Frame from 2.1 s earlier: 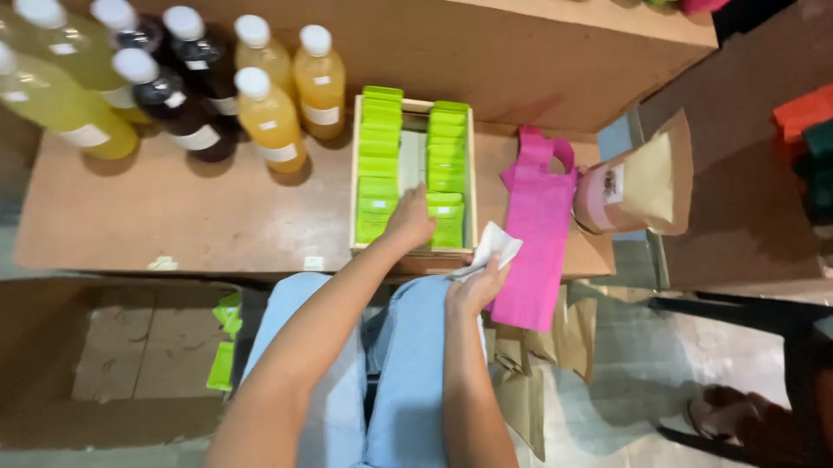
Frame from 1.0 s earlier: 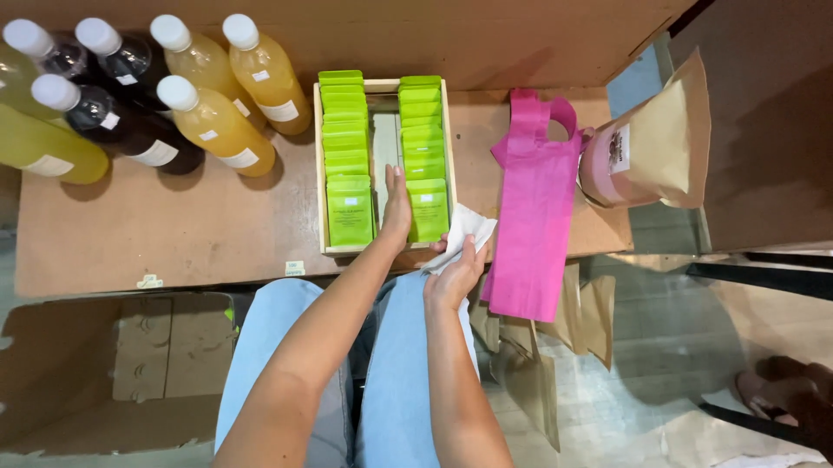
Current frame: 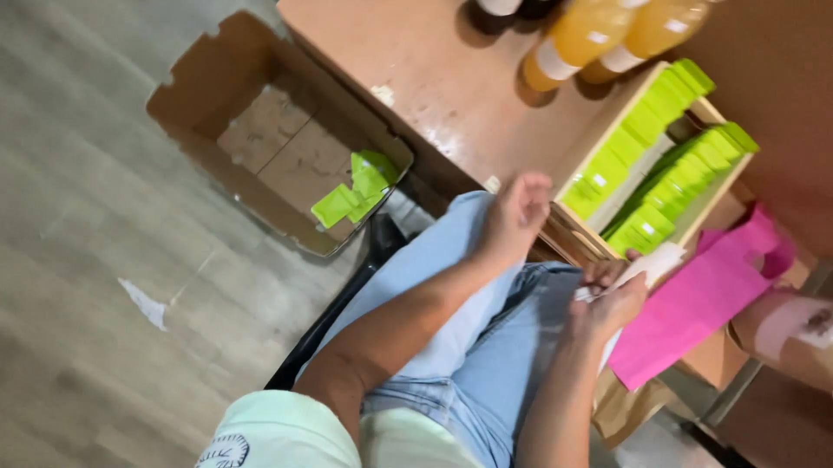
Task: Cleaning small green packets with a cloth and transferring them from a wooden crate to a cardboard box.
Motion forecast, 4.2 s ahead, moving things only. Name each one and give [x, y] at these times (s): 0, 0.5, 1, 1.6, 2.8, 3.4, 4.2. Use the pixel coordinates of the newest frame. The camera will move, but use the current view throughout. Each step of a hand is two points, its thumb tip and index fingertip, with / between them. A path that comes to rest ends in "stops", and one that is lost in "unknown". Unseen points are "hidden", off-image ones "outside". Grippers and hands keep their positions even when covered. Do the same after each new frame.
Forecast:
white cloth: [644, 272] [505, 216] [505, 238] [484, 227] [468, 264] [485, 268] [453, 302]
small green packet: hidden hidden hidden [370, 188] [483, 244] [465, 251] [479, 258]
left hand: [547, 207]/[548, 182] [337, 176]/[323, 165] [368, 187]/[369, 165] [366, 189]/[362, 185] [456, 277]/[464, 238] [445, 272]/[450, 241] [457, 243]/[461, 251]
right hand: [647, 267]/[633, 253] [508, 215]/[502, 217] [513, 238]/[515, 235] [488, 227]/[488, 253] [464, 293]/[463, 255] [460, 297]/[493, 257] [447, 326]/[447, 286]

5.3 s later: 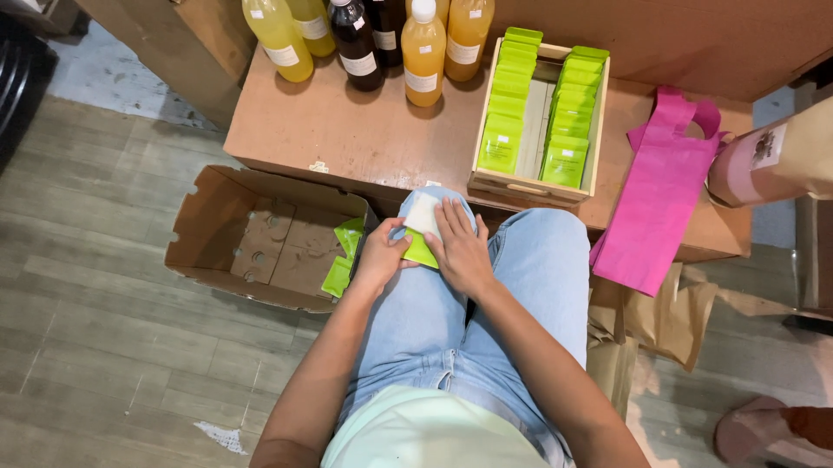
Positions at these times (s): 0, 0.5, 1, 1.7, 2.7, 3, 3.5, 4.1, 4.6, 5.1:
white cloth: [426, 214] [403, 244] [415, 283] [491, 247] [415, 256] [412, 225] [431, 238] [414, 229] [427, 235] [458, 269]
small green packet: [422, 242] [425, 233] [427, 231] [433, 225] [432, 237] [423, 241] [427, 242] [424, 236] [431, 237] [442, 243]
left hand: [408, 235]/[407, 219] [395, 227]/[403, 224] [409, 238]/[409, 224] [421, 232]/[427, 208] [377, 222]/[420, 221] [382, 224]/[419, 221] [381, 219]/[420, 219] [380, 218]/[422, 218] [382, 216]/[433, 215] [424, 241]/[395, 209]
right hand: [425, 235]/[435, 206] [402, 271]/[399, 237] [424, 299]/[404, 275] [502, 250]/[502, 232] [410, 295]/[407, 254] [411, 258]/[408, 222] [413, 270]/[431, 233] [405, 260]/[405, 226] [410, 268]/[425, 228] [463, 235]/[461, 229]

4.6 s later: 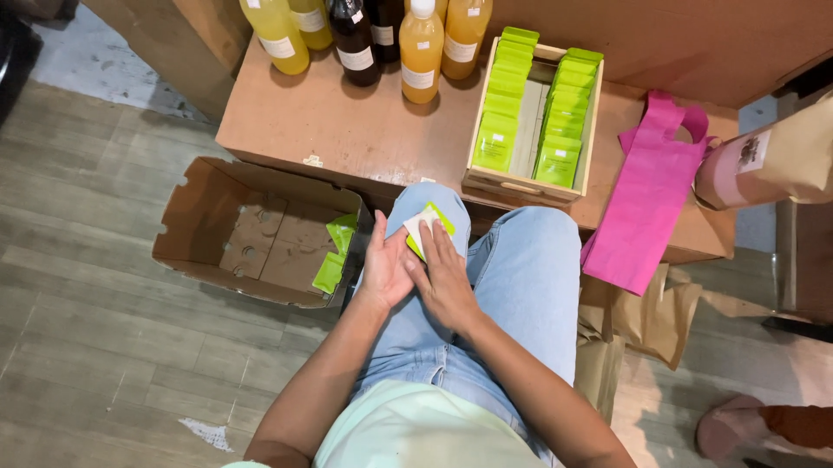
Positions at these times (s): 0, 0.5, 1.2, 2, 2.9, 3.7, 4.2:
white cloth: [423, 230] [453, 264] [409, 236] [412, 269] [444, 246] [476, 267] [531, 250]
small green packet: [427, 233] [438, 238] [416, 245] [424, 242] [417, 245] [448, 256] [500, 173]
left hand: [379, 210]/[429, 210] [419, 236]/[391, 204] [397, 246]/[383, 221] [389, 243]/[384, 222] [392, 241]/[385, 222] [449, 237]/[471, 219] [503, 185]/[496, 172]
right hand: [406, 262]/[421, 223] [459, 231]/[457, 225] [419, 253]/[404, 230] [419, 288]/[398, 268] [456, 264]/[439, 241] [463, 259]/[464, 253] [555, 229]/[544, 225]

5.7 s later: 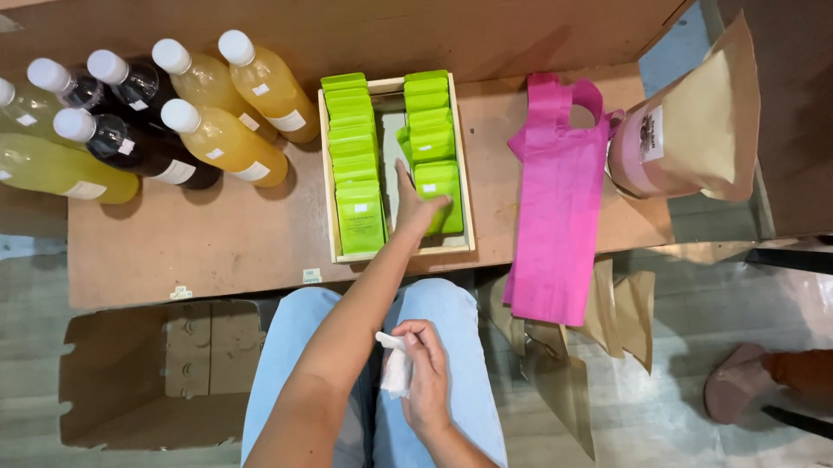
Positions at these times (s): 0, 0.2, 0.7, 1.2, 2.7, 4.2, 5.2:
white cloth: [394, 364] [401, 350] [393, 348] [370, 354] [246, 311] [301, 286] [283, 403]
small green packet: [268, 369] [268, 369] [268, 369] [268, 369] [274, 351] [255, 360] [277, 355]
left hand: [450, 197]/[396, 158] [422, 167]/[394, 156] [372, 348]/[378, 293] [321, 337]/[313, 318] [271, 363]/[260, 355] [246, 377]/[237, 354] [258, 355]/[270, 360]
right hand: [408, 333]/[396, 338] [415, 339]/[413, 315] [399, 336]/[402, 302] [367, 346]/[371, 340] [246, 309]/[256, 310] [312, 283]/[310, 265] outside/[242, 409]

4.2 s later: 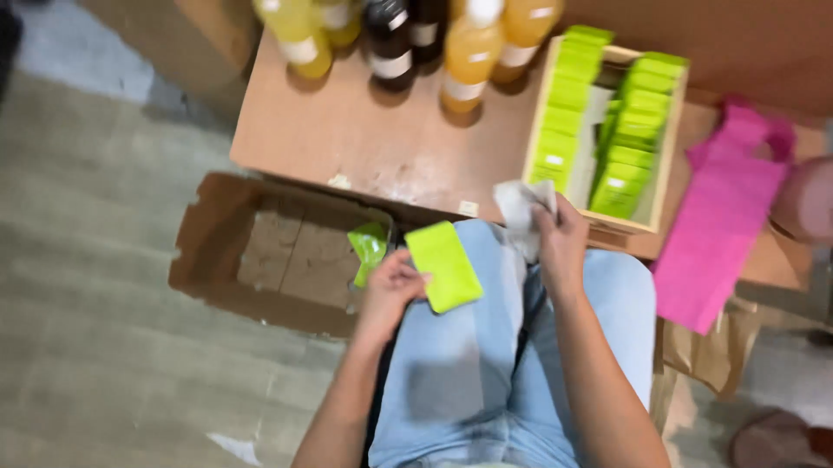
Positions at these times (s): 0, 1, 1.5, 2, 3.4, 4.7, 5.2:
white cloth: [522, 212] [494, 306] [514, 295] [514, 335] [524, 299] [526, 317] [513, 292]
small green packet: [444, 265] [457, 266] [460, 277] [466, 280] [515, 278] [474, 280] [479, 284]
left hand: [429, 278]/[418, 256] [433, 264]/[439, 272] [439, 267]/[443, 275] [442, 268]/[448, 277] [519, 299]/[498, 262] [471, 280]/[492, 270] [473, 274]/[490, 263]
right hand: [539, 212]/[537, 196] [450, 353]/[452, 301] [464, 335]/[474, 280] [484, 387]/[483, 330] [533, 310]/[532, 283] [481, 354]/[496, 303] [500, 320]/[507, 275]

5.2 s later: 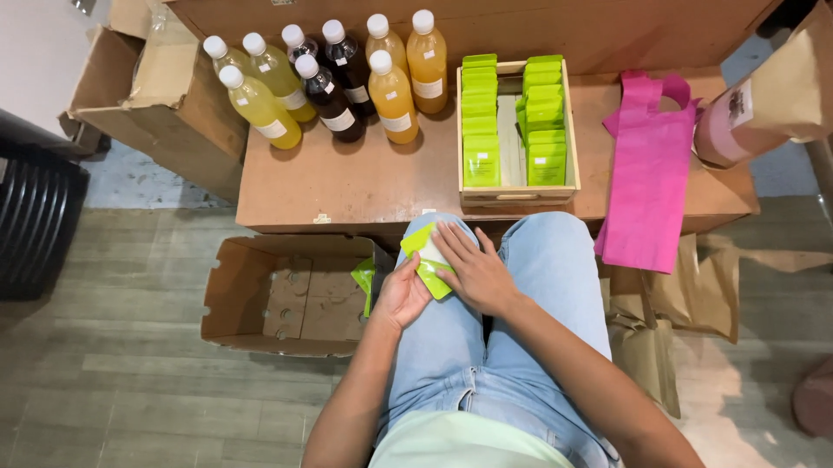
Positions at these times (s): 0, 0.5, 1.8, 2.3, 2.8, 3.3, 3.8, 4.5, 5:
white cloth: [439, 247] [452, 265] [539, 225] [537, 221] [533, 219] [515, 216] [490, 234] [406, 226] [373, 229]
small green packet: [429, 260] [424, 256] [547, 165] stops
left hand: [416, 248]/[431, 239] [411, 248]/[423, 236] [531, 129]/[512, 130] [524, 94]/[515, 116] [526, 68]/[518, 89] [519, 200]/[512, 190] [466, 211]/[459, 194] [339, 310]/[340, 312] [361, 290]/[360, 290]
right hand: [435, 273]/[430, 235] [466, 288]/[442, 275] [558, 215]/[546, 207] [557, 209]/[542, 206] [553, 209]/[539, 205] [529, 214]/[542, 197] [491, 226]/[493, 216] [406, 219]/[407, 215] [376, 221]/[376, 220]

